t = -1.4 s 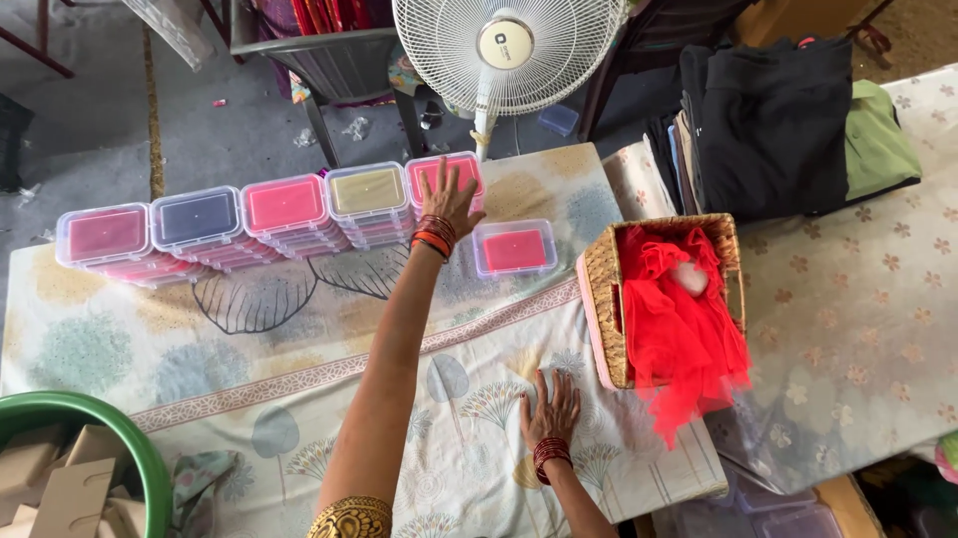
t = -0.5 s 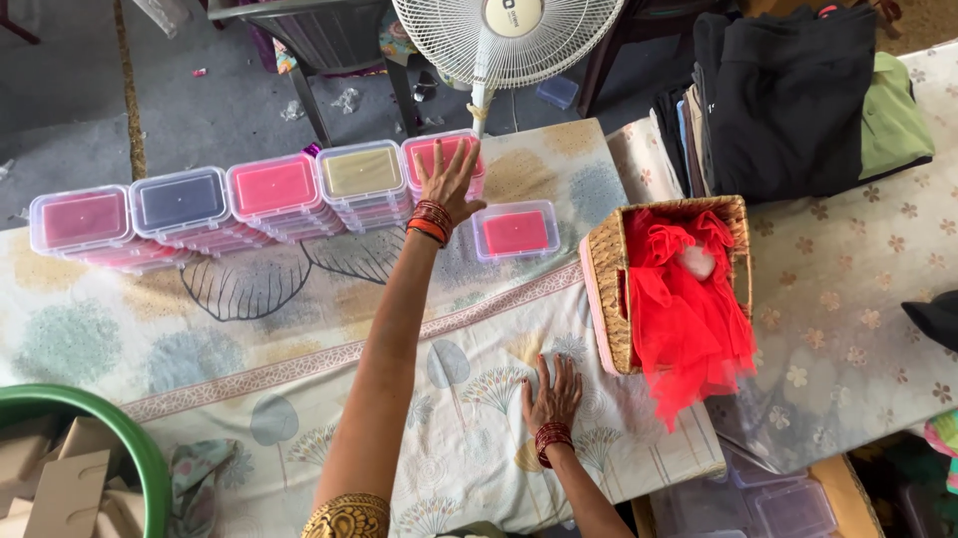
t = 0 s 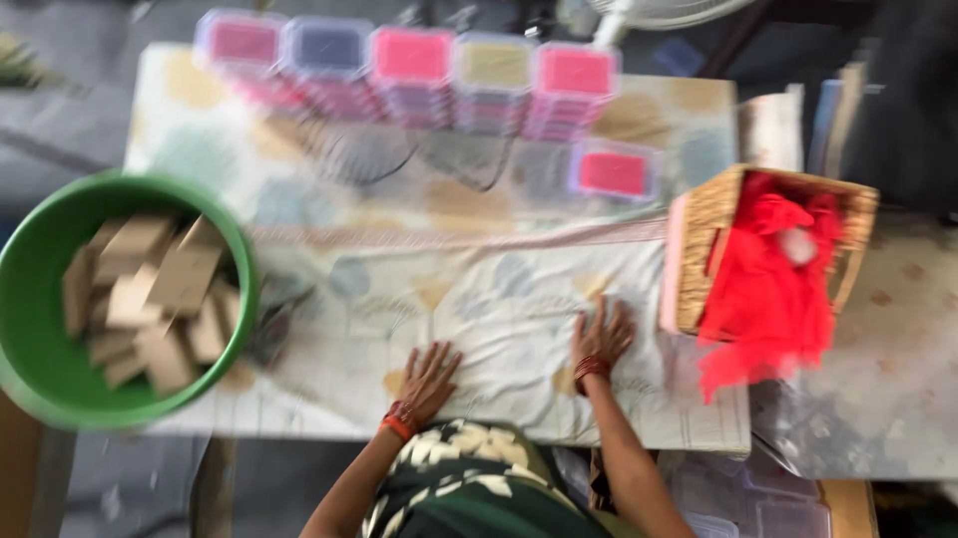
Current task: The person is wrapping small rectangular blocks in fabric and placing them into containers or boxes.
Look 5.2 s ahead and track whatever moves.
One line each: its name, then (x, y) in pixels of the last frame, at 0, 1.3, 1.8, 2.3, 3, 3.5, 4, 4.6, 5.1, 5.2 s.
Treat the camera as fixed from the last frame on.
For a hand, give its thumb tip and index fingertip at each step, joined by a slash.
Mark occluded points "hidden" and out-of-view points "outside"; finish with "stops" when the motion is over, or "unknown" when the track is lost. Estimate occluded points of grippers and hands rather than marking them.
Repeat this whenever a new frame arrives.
floral cloth rag: (275, 321) (336, 318) (515, 380) (551, 385) (542, 381) (536, 384) (540, 382) (567, 379) (570, 372) (565, 372)
tan rectangular block: (186, 276) (186, 276) (186, 276) (186, 276) (186, 276) (186, 276) (186, 276) (186, 276) (215, 265) (223, 262)
left hand: (457, 383)/(460, 346) (358, 317)/(359, 304) (434, 413)/(454, 383) (461, 473)/(491, 459) (488, 511)/(515, 493) (501, 500)/(522, 479) (501, 504)/(518, 473) (356, 398)/(360, 395) (250, 278)/(190, 240) (256, 278)/(200, 233)
right hand: (581, 314)/(604, 293) (535, 397)/(537, 377) (536, 372)/(531, 359) (564, 382)/(563, 375) (561, 390)/(544, 382) (565, 397)/(546, 386) (564, 391)/(544, 381) (586, 372)/(590, 368) (568, 370)/(592, 364) (558, 372)/(589, 361)

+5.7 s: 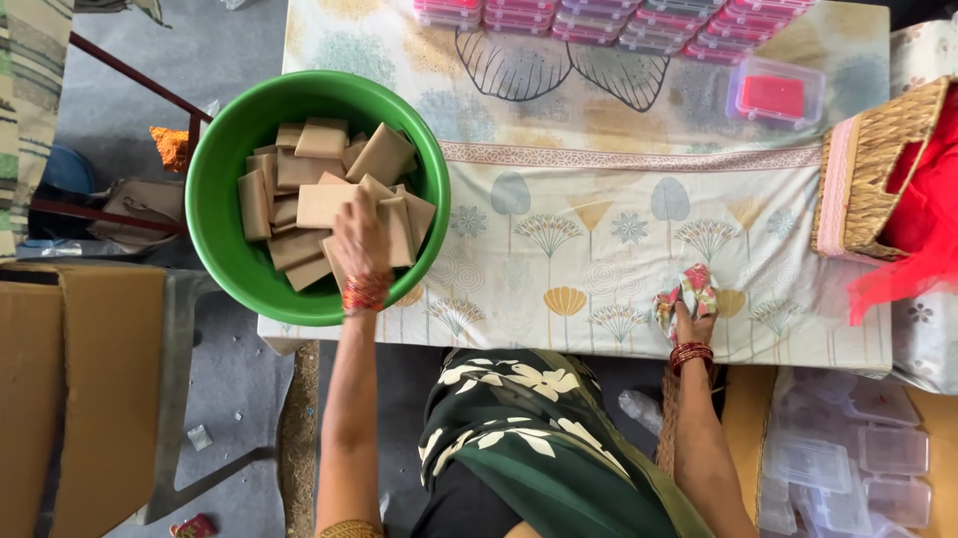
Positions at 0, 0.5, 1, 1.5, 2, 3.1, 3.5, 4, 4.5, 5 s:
floral cloth rag: (686, 297) (681, 303) (662, 307) (780, 344) (804, 363) (746, 260) (683, 247) (711, 241) (702, 235) (699, 245)
tan rectangular block: (374, 206) (396, 219) (360, 218) (541, 280) (558, 297) (641, 253) (685, 218) (703, 210) stops
tan rectangular block: hidden (405, 231) (386, 241) (580, 299) (590, 316) (706, 272) stops
left hand: (373, 208)/(359, 188) (406, 250)/(362, 222) (386, 243)/(325, 222) (542, 297)/(483, 255) (556, 318)/(521, 268) (594, 229)/(620, 225) (630, 218)/(665, 227) (661, 223)/(672, 224) (654, 220)/(666, 211) (657, 227)/(663, 217)
right hand: (678, 299)/(709, 297) (670, 307)/(695, 297) (676, 312)/(673, 304) (796, 349)/(796, 337) (828, 368)/(822, 349) (778, 263)/(773, 227) (681, 285)/(688, 247) (702, 271)/(725, 222) (690, 263)/(708, 223) (689, 269)/(711, 228)

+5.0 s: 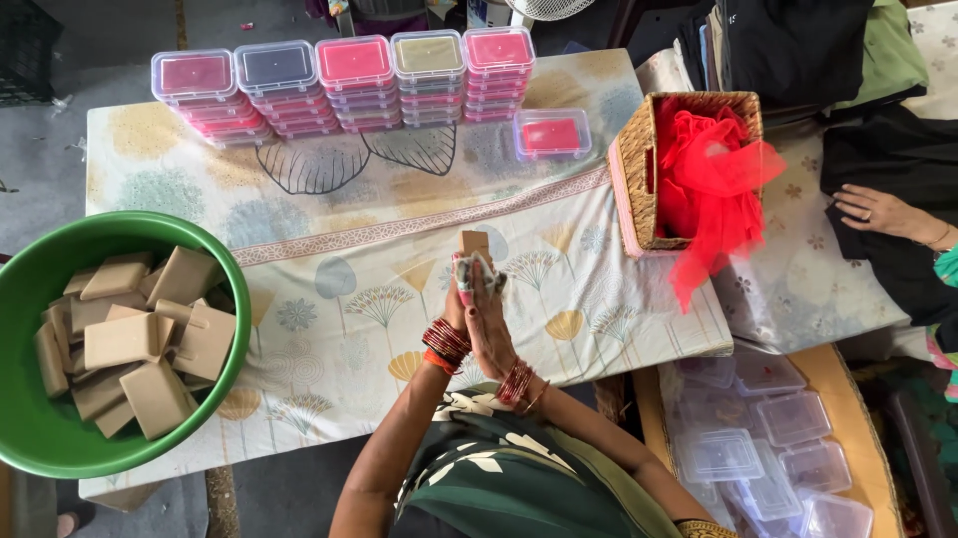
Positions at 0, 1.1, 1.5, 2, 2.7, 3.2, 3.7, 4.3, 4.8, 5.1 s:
floral cloth rag: (476, 276) (472, 269) (463, 276) (458, 274) (490, 254) (496, 241) (487, 241) (488, 242) (488, 236) (462, 264)
tan rectangular block: (476, 250) (479, 257) (474, 257) (471, 255) (486, 284) hidden hidden (478, 293) (480, 293) (483, 273)
left hand: (464, 270)/(481, 259) (458, 279)/(473, 259) (471, 273)/(478, 267) (463, 277)/(475, 271) (475, 289)/(486, 278) (476, 283)/(488, 271) (472, 283)/(480, 272) (467, 278)/(484, 272) (464, 277)/(483, 267) (453, 282)/(470, 265)
right hand: (473, 300)/(483, 259) (468, 294)/(471, 252) (468, 290)/(471, 251) (459, 302)/(464, 259) (486, 269)/(494, 232) (490, 258)/(497, 223) (480, 260)/(489, 225) (482, 265)/(491, 229) (483, 260)/(494, 224) (462, 282)/(467, 243)

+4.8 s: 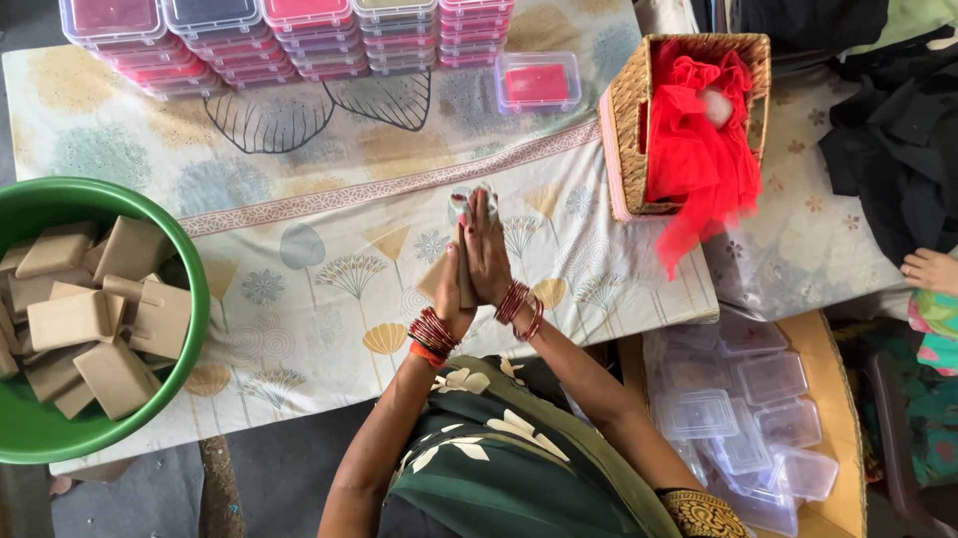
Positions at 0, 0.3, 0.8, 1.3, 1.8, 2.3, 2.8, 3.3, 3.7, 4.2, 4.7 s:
floral cloth rag: (473, 208) (446, 240) (441, 240) (443, 241) (445, 245) (504, 250) (484, 271) (477, 258) (477, 247) (489, 249) (466, 237)
tan rectangular block: (465, 266) (468, 243) (464, 242) (463, 241) (464, 243) (471, 270) (463, 264) (440, 250) (447, 252) (462, 257) (451, 243)
left hand: (448, 251)/(469, 237) (436, 254)/(455, 233) (442, 250)/(461, 235) (431, 257)/(451, 233) (436, 252)/(449, 231) (470, 264)/(466, 252) (461, 255)/(433, 240) (443, 244)/(414, 232) (456, 249)/(424, 229) (439, 249)/(446, 236) (451, 251)/(471, 238)
right hand: (468, 235)/(480, 194) (446, 259)/(450, 215) (438, 266)/(442, 221) (441, 258)/(448, 221) (441, 271)/(450, 223) (513, 214)/(484, 210) (496, 243)/(489, 218) (481, 277)/(478, 247) (482, 269)/(473, 245) (495, 269)/(502, 229) (467, 271)/(463, 241)

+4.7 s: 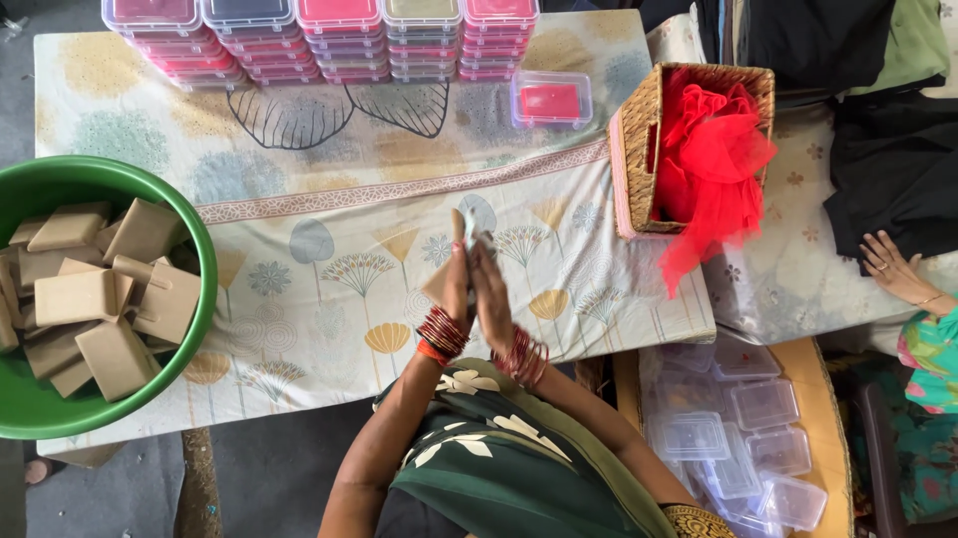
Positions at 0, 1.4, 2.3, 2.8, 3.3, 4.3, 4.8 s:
floral cloth rag: (476, 236) (505, 215) (509, 211) (504, 224) (490, 227) (467, 240) (502, 248)
tan rectangular block: (460, 242) (491, 249) (498, 259) (487, 259) (478, 263) (449, 241) (468, 259)
left hand: (460, 249)/(479, 239) (478, 257)/(494, 234) (485, 260)/(498, 248) (472, 260)/(488, 253) (466, 256)/(485, 249) (442, 247)/(466, 243) (447, 258)/(469, 251)
right hand: (476, 269)/(473, 241) (502, 236)/(500, 211) (507, 215)/(506, 193) (499, 224)/(500, 196) (484, 227)/(481, 200) (467, 263)/(460, 236) (513, 226)/(507, 212)

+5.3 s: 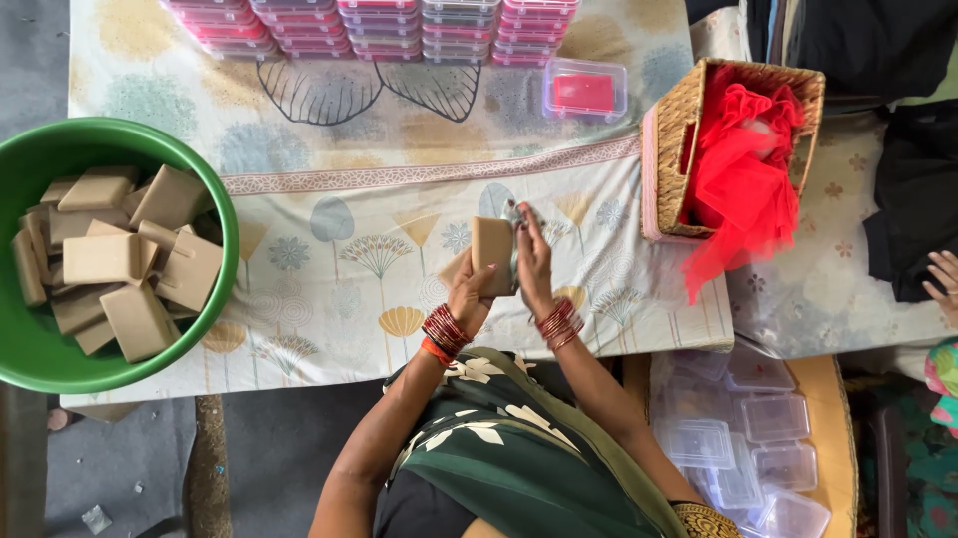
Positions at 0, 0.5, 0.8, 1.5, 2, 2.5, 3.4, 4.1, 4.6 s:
floral cloth rag: (518, 239) (497, 269) (506, 247) (489, 238) (488, 243) (493, 267) (496, 247) (478, 269) (475, 277)
tan rectangular block: (491, 256) (446, 237) (482, 250) (472, 237) (477, 238) (486, 250) (507, 291) (472, 255) (470, 257)
left hand: (490, 267)/(481, 237) (446, 240)/(432, 217) (474, 246)/(459, 226) (472, 242)/(488, 231) (475, 251)/(496, 250) (480, 258)/(492, 250) (490, 259)/(504, 251) (462, 255)/(480, 243) (459, 250)/(482, 239)
right hand: (516, 235)/(519, 210) (518, 259)/(506, 248) (515, 249)/(506, 227) (490, 269)/(490, 235) (486, 262)/(487, 230) (496, 247)/(497, 218) (507, 233)/(510, 206) (481, 267)/(487, 237) (472, 261)/(484, 226)

